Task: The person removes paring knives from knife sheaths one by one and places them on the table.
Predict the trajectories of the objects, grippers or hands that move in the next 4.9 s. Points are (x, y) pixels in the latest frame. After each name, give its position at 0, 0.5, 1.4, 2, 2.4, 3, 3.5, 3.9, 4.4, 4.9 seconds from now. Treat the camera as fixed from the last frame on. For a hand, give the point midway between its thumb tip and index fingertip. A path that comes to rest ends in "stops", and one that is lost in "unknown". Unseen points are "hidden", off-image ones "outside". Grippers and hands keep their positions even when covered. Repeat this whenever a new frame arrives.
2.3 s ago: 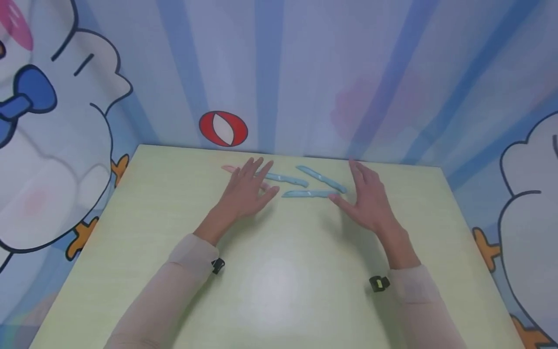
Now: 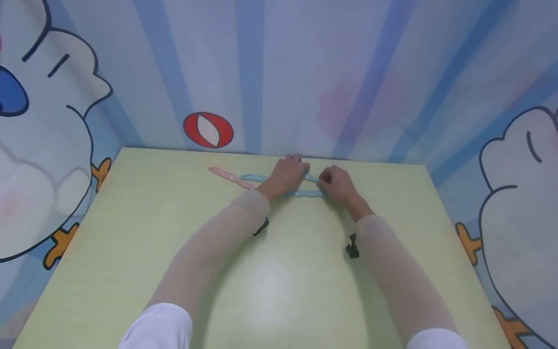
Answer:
blue-handled paring knife: (315, 179) (316, 181) (318, 181) (311, 189) (307, 197) stops
left hand: (303, 175) (303, 172) (301, 175) (294, 183) (290, 190) (287, 195) stops
right hand: (316, 179) (316, 180) (318, 180) (311, 187) (310, 194) (310, 199) (311, 201) stops

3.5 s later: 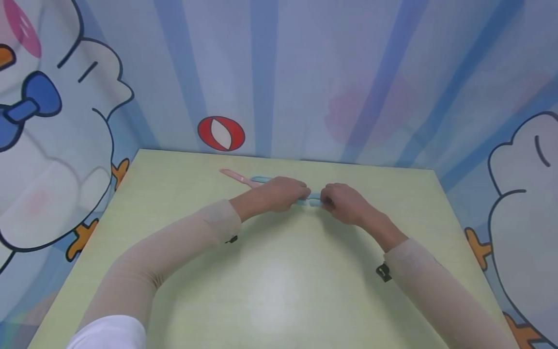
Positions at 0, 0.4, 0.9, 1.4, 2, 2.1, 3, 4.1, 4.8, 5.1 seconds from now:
blue-handled paring knife: (316, 196) (318, 195) (315, 196) (317, 196) (318, 196) (319, 196) (331, 196) (324, 196) (320, 210) (319, 216)
blue knife sheath: hidden hidden (298, 196) (298, 195) (298, 195) (298, 195) (292, 194) (307, 204) (305, 219) (307, 227)
left hand: (294, 198) (294, 197) (293, 197) (294, 198) (292, 197) (292, 197) (291, 192) (303, 194) (301, 207) (304, 213)
right hand: (320, 203) (323, 201) (321, 201) (323, 203) (327, 201) (328, 201) (333, 198) (322, 199) (317, 213) (316, 219)

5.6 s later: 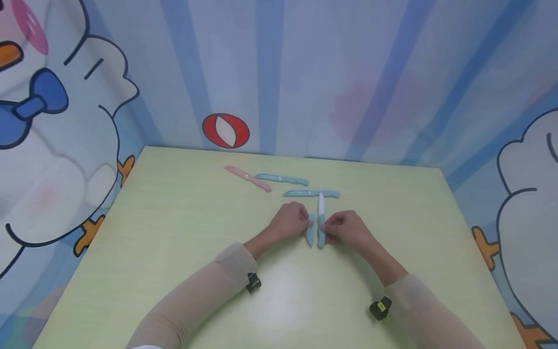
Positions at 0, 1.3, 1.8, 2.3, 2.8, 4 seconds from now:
left hand: (307, 218) (306, 226) (305, 226) (299, 216) (294, 190) (301, 190)
right hand: (319, 223) (320, 230) (321, 230) (326, 218) (323, 200) (320, 190)

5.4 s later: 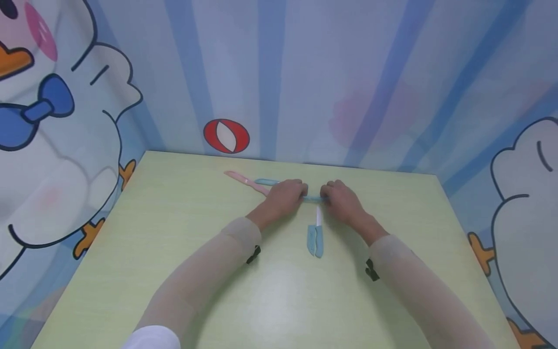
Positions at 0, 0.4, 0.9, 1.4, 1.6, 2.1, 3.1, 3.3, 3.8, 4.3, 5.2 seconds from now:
blue-handled paring knife: (316, 200) (316, 198) (312, 197) (313, 197) (312, 197) (312, 197) (323, 190) (322, 190) (318, 192) (314, 195) (304, 204)
blue knife sheath: (303, 199) (303, 197) (298, 194) (297, 194) (296, 194) (293, 194) (285, 187) (285, 193) (292, 199) (295, 202) (293, 211)
left hand: (300, 195) (300, 193) (296, 191) (292, 191) (291, 190) (288, 190) (286, 185) (288, 187) (293, 190) (294, 193) (291, 201)
right hand: (321, 197) (321, 198) (318, 197) (317, 198) (317, 198) (317, 197) (324, 192) (323, 191) (317, 195) (312, 196) (303, 207)

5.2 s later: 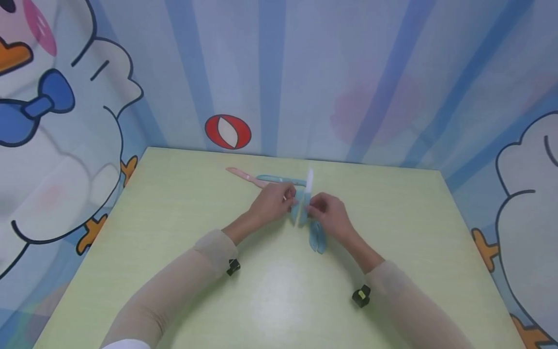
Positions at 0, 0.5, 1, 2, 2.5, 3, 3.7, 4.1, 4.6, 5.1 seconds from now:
blue-handled paring knife: (306, 201) (302, 207) (298, 211) (294, 219) stops
blue knife sheath: (295, 207) (290, 215) (288, 221) (286, 227) stops
left hand: (293, 198) (288, 204) (285, 210) (282, 217) (280, 219) (281, 220) (277, 214) (277, 201) (277, 193) (277, 185)
right hand: (305, 203) (301, 210) (298, 215) (294, 220) (294, 222) (294, 223) (299, 214) (304, 207) (305, 199) (304, 196)

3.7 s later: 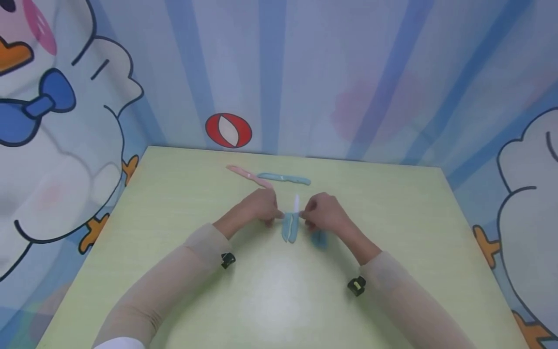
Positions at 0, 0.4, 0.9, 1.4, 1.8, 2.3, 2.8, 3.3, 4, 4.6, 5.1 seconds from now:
blue knife sheath: (269, 176) (269, 176) (269, 176) (269, 176) (269, 176) (269, 176) (269, 176) (269, 176) (269, 176) (284, 179) (285, 180)
left hand: (278, 212) (278, 199) (278, 191) (278, 183) (279, 185) (281, 180) stops
right hand: (300, 212) (305, 205) (306, 197) (305, 194) (303, 191) (300, 186) (301, 182) (298, 177) (297, 178) (301, 179) (304, 180)

